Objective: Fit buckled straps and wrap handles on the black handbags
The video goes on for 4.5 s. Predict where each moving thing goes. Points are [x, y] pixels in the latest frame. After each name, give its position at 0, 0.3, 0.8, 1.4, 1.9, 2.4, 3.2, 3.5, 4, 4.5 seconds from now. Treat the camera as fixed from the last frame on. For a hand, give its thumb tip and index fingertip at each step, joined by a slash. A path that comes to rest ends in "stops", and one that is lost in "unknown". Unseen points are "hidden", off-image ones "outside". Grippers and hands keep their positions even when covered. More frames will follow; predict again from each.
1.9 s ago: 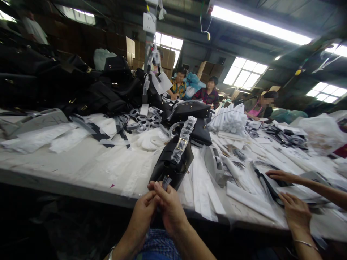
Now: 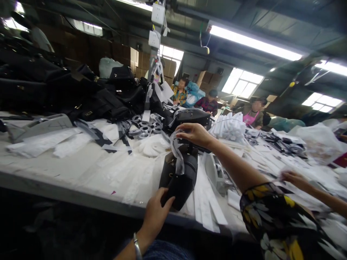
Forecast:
left hand: [174, 197]/[171, 193] [170, 197]/[174, 207] [143, 173]/[138, 173] [145, 181]/[139, 178] [143, 214]/[146, 217] [138, 228]/[134, 234] [137, 217]/[138, 218] [140, 218]/[138, 217] [143, 218]/[142, 218] [154, 199]/[155, 200]
right hand: [177, 135]/[178, 133] [184, 190]/[184, 202] [171, 194]/[166, 201] [172, 197]/[166, 197] [173, 193]/[169, 190] [171, 190]/[169, 186] [170, 189]/[169, 186] [169, 189]/[168, 186] [170, 189]/[168, 186] [167, 191]/[163, 188]

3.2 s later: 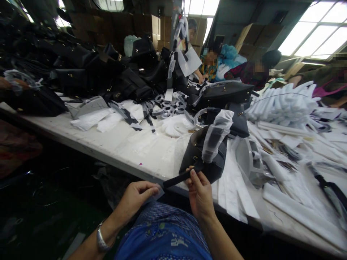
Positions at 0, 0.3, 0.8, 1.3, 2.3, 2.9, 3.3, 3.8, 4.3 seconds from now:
clear plastic strap sleeve: [157, 194] [156, 192] [160, 192] [163, 194] [186, 178] [188, 175] [186, 181] [186, 176] [189, 174]
left hand: [159, 189]/[160, 189] [161, 191]/[160, 189] [164, 191]/[163, 190] [174, 177]/[176, 178] [190, 173]/[190, 172] [185, 183]/[192, 178] [180, 183]/[186, 176] [190, 182]/[188, 180] [192, 183]/[186, 181]
right hand: [192, 171]/[190, 167] [191, 171]/[189, 168] [191, 171]/[189, 167] [188, 172]/[184, 169] [197, 168]/[193, 177] [195, 166]/[189, 176] [197, 170]/[192, 182] [219, 172]/[209, 179] [275, 161]/[266, 166]

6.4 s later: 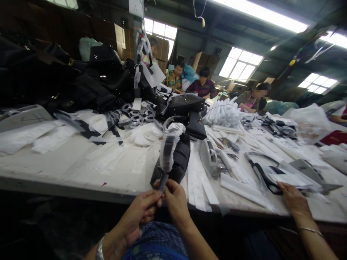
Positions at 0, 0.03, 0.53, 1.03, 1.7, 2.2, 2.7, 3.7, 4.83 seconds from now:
black handbag with plastic-wrapped handle: [171, 160] [171, 160] [169, 162] [168, 162] [169, 166] [174, 163] [186, 162] [182, 160] [188, 158]
left hand: [163, 192]/[163, 200] [163, 193]/[162, 201] [160, 190]/[160, 199] [161, 189]/[164, 197] [157, 154]/[158, 151] [186, 149]/[185, 143] [203, 133]/[197, 139] [187, 152]/[189, 156] unknown
right hand: [161, 183]/[156, 183] [160, 182]/[156, 183] [160, 194]/[156, 182] [176, 176]/[171, 185] [191, 157]/[191, 153] [188, 170]/[190, 160] [194, 162]/[203, 147] [220, 138]/[217, 150] [202, 176]/[211, 158]

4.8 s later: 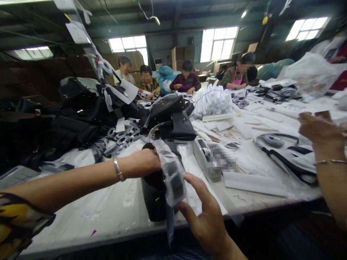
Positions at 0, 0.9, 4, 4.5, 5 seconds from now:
black handbag with plastic-wrapped handle: [160, 184] [137, 206] [138, 203] [142, 200] [141, 202]
right hand: [179, 203]/[183, 178] [179, 185]/[169, 185] [178, 185]/[177, 178] [181, 179]/[178, 171] [157, 207]/[163, 182]

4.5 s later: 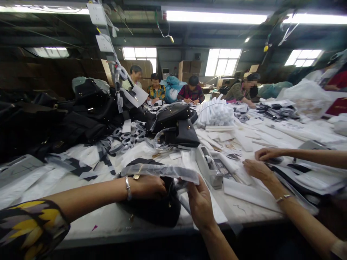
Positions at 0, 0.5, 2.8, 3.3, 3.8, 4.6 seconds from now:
black handbag with gold clasp: [81, 129] [81, 129] [81, 129] [95, 121] [91, 117] [136, 206]
left hand: [161, 196]/[160, 195] [160, 192]/[169, 192] unknown
right hand: [189, 180]/[185, 172] [162, 205]/[169, 183] unknown

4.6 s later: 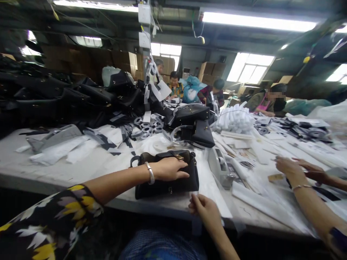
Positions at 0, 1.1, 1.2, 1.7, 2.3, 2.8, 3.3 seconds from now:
black handbag with gold clasp: [166, 176] [165, 156] [165, 156] [170, 175] [165, 178] stops
left hand: [188, 177]/[187, 172] [169, 126]/[167, 132] [169, 126]/[167, 133] [167, 198]/[168, 195] [152, 183]/[154, 175] [159, 185]/[164, 176] [159, 184]/[164, 179]
right hand: [193, 193]/[192, 203] [197, 147]/[192, 155] [197, 148]/[191, 153] [199, 176]/[200, 166] [189, 178]/[186, 171] [166, 189]/[164, 184] [165, 191]/[164, 185]

